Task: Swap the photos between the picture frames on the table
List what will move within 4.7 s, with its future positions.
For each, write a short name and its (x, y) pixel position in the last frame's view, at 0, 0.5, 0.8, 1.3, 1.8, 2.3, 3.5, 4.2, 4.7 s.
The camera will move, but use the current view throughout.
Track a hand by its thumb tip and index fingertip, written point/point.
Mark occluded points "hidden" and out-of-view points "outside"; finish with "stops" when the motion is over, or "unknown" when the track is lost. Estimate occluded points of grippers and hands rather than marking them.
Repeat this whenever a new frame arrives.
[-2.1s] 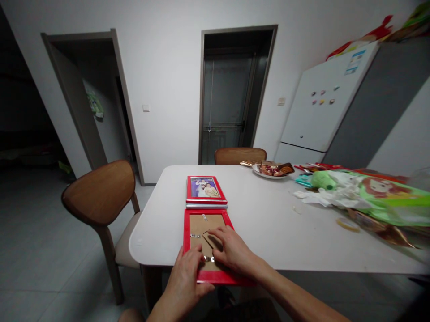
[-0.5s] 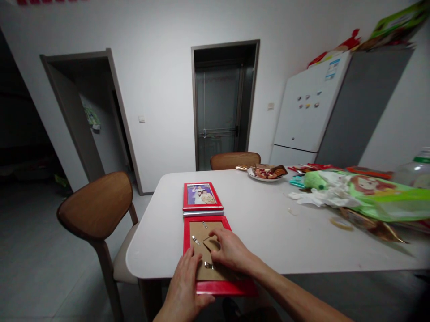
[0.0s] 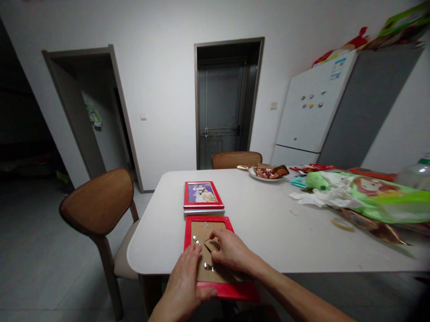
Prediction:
red picture frame: (215, 253) (214, 249) (215, 252) (214, 250) (217, 250) (218, 249) (225, 250) stops
brown backing board with stand: (213, 250) (213, 248) (213, 249) (212, 240) (168, 241) (161, 247) stops
photo of couple with red dress: hidden hidden hidden hidden (215, 249) (217, 248) (190, 247) (190, 246) (202, 226)
left hand: (208, 295)/(200, 248) (210, 308)/(206, 259) (212, 308)/(206, 259) (210, 294)/(202, 246) (157, 242)/(151, 232) (156, 248)/(153, 233) (171, 262)/(168, 249) (185, 275)/(196, 251) (190, 237)/(189, 227)
right hand: (214, 251)/(210, 238) (209, 227)/(205, 224) (208, 239)/(206, 229) (215, 244)/(211, 234) (222, 233)/(220, 223) (238, 240)/(234, 223) (243, 236)/(239, 228) (207, 240)/(202, 229) (215, 226)/(209, 226)

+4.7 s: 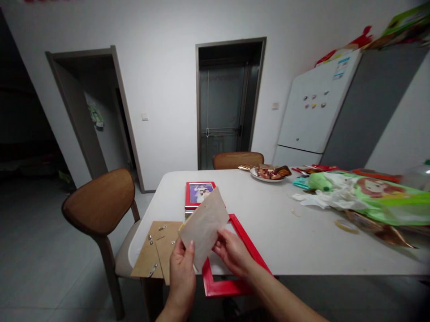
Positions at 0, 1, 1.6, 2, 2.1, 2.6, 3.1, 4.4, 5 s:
brown backing board with stand: (159, 247) (159, 247) (159, 247) (160, 246) (160, 246) (218, 248) stops
photo of couple with red dress: (204, 227) (227, 245) (222, 250) (223, 250) (223, 250) hidden hidden hidden hidden
left hand: (191, 238)/(191, 227) (219, 298)/(220, 270) (194, 296)/(196, 260) (151, 280)/(153, 253) (153, 280)/(155, 253) (214, 283)/(213, 258) (212, 274)/(214, 264) (221, 297)/(212, 261) (220, 299)/(212, 265)
right hand: (217, 227)/(211, 226) (233, 229)/(231, 224) (213, 239)/(210, 231) (159, 285)/(163, 259) (165, 278)/(163, 256) (243, 272)/(227, 254) (238, 272)/(224, 254) (222, 280)/(218, 277) (218, 277)/(215, 284)

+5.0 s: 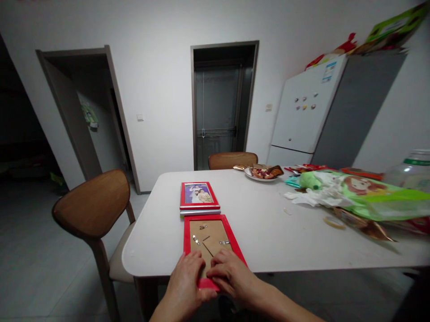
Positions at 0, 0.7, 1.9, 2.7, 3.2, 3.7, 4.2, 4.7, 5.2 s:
red picture frame: (211, 249) (211, 249) (205, 249) (206, 250) (206, 250) (209, 251) (206, 244) (218, 251) (242, 250)
photo of couple with red dress: hidden hidden hidden hidden hidden hidden (209, 234) (217, 248) (241, 247)
left hand: (213, 298)/(206, 265) (213, 301)/(205, 262) (209, 298)/(203, 264) (209, 296)/(203, 264) (209, 297)/(200, 259) (218, 299)/(220, 268) (207, 250)/(196, 236) (209, 301)/(194, 252) (231, 304)/(220, 257)
right hand: (212, 277)/(209, 284) (212, 272)/(211, 279) (195, 232)/(194, 234) (195, 237)/(193, 236) (197, 219)/(200, 220) (209, 217)/(208, 220) (218, 238)/(215, 230) (228, 231)/(226, 221) (253, 239)/(246, 227)

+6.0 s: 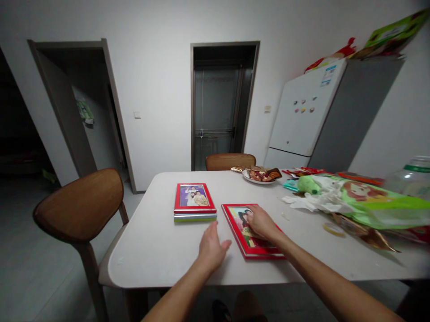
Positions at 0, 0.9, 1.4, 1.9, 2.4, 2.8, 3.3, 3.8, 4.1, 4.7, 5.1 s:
red picture frame: (193, 197) (191, 218) (211, 256) (198, 266) (200, 255) stops
purple wedding photo: (193, 196) (191, 216) hidden hidden hidden hidden hidden hidden hidden hidden hidden
brown backing board with stand: hidden hidden (211, 254) (198, 263) (200, 253) stops
left hand: (226, 239)/(217, 220) (182, 228)/(180, 223) (209, 314)/(217, 286) (212, 317)/(227, 304) (202, 305)/(207, 278) (193, 308)/(183, 281) (191, 308)/(184, 288) (193, 309)/(185, 287) (196, 310)/(185, 288) (194, 311)/(186, 288) (193, 309)/(186, 280)
right hand: (247, 215)/(243, 207) (202, 222)/(200, 212) (244, 246)/(223, 230) (221, 263)/(217, 240) (221, 252)/(215, 242) (215, 243)/(212, 244) (192, 271)/(190, 269) (184, 246)/(182, 250) (190, 234)/(191, 235) (207, 249)/(206, 244) (204, 263)/(203, 249)

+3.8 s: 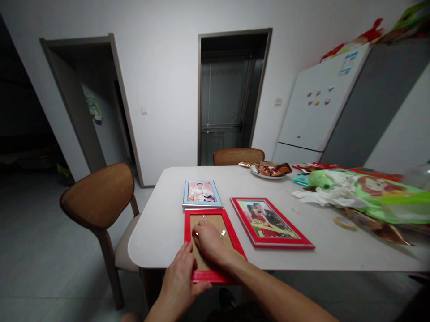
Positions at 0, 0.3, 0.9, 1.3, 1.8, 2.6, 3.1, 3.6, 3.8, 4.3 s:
purple wedding photo: hidden hidden hidden hidden hidden (216, 235) (205, 226) (184, 244) stops
brown backing board with stand: (210, 241) (211, 241) (211, 241) (211, 241) (195, 230) (161, 243) stops
left hand: (207, 288)/(199, 269) (210, 288)/(199, 270) (208, 290)/(200, 270) (207, 288)/(200, 263) (185, 241)/(181, 226) (179, 255)/(176, 237) (212, 252)/(222, 232) (167, 262)/(162, 246) (166, 261)/(163, 247) (179, 272)/(183, 252)
right hand: (196, 234)/(195, 238) (201, 224)/(202, 225) (218, 237)/(217, 233) (216, 249)/(214, 237) (208, 236)/(204, 222) (235, 227)/(235, 210) (226, 224)/(226, 204) (236, 238)/(229, 227) stops

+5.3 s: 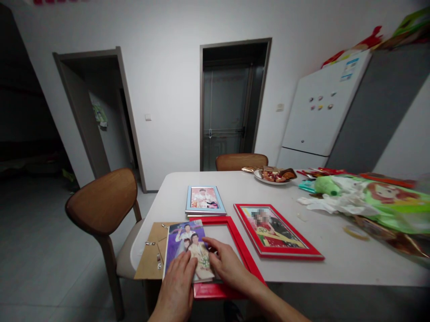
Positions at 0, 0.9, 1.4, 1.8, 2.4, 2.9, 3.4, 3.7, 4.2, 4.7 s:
purple wedding photo: (188, 250) (222, 233) (227, 244) (224, 249) (222, 250) (221, 253) (223, 252) (223, 252) hidden hidden
brown backing board with stand: (161, 248) (161, 248) (161, 248) (161, 248) (161, 248) (161, 248) (159, 245) (159, 248) (222, 250) (212, 245)
left hand: (185, 286)/(198, 259) (195, 244)/(192, 229) (211, 281)/(208, 253) (225, 296)/(208, 256) (216, 281)/(211, 259) (189, 290)/(191, 255) (153, 275)/(159, 250) (154, 275)/(155, 255) (222, 292)/(218, 265) (211, 275)/(213, 263)
right hand: (212, 253)/(201, 238) (230, 225)/(222, 216) (235, 234)/(226, 229) (233, 236)/(226, 233) (231, 237)/(234, 236) (221, 245)/(219, 233) (157, 283)/(165, 256) (170, 277)/(165, 256) (253, 279)/(236, 256) (242, 277)/(227, 256)

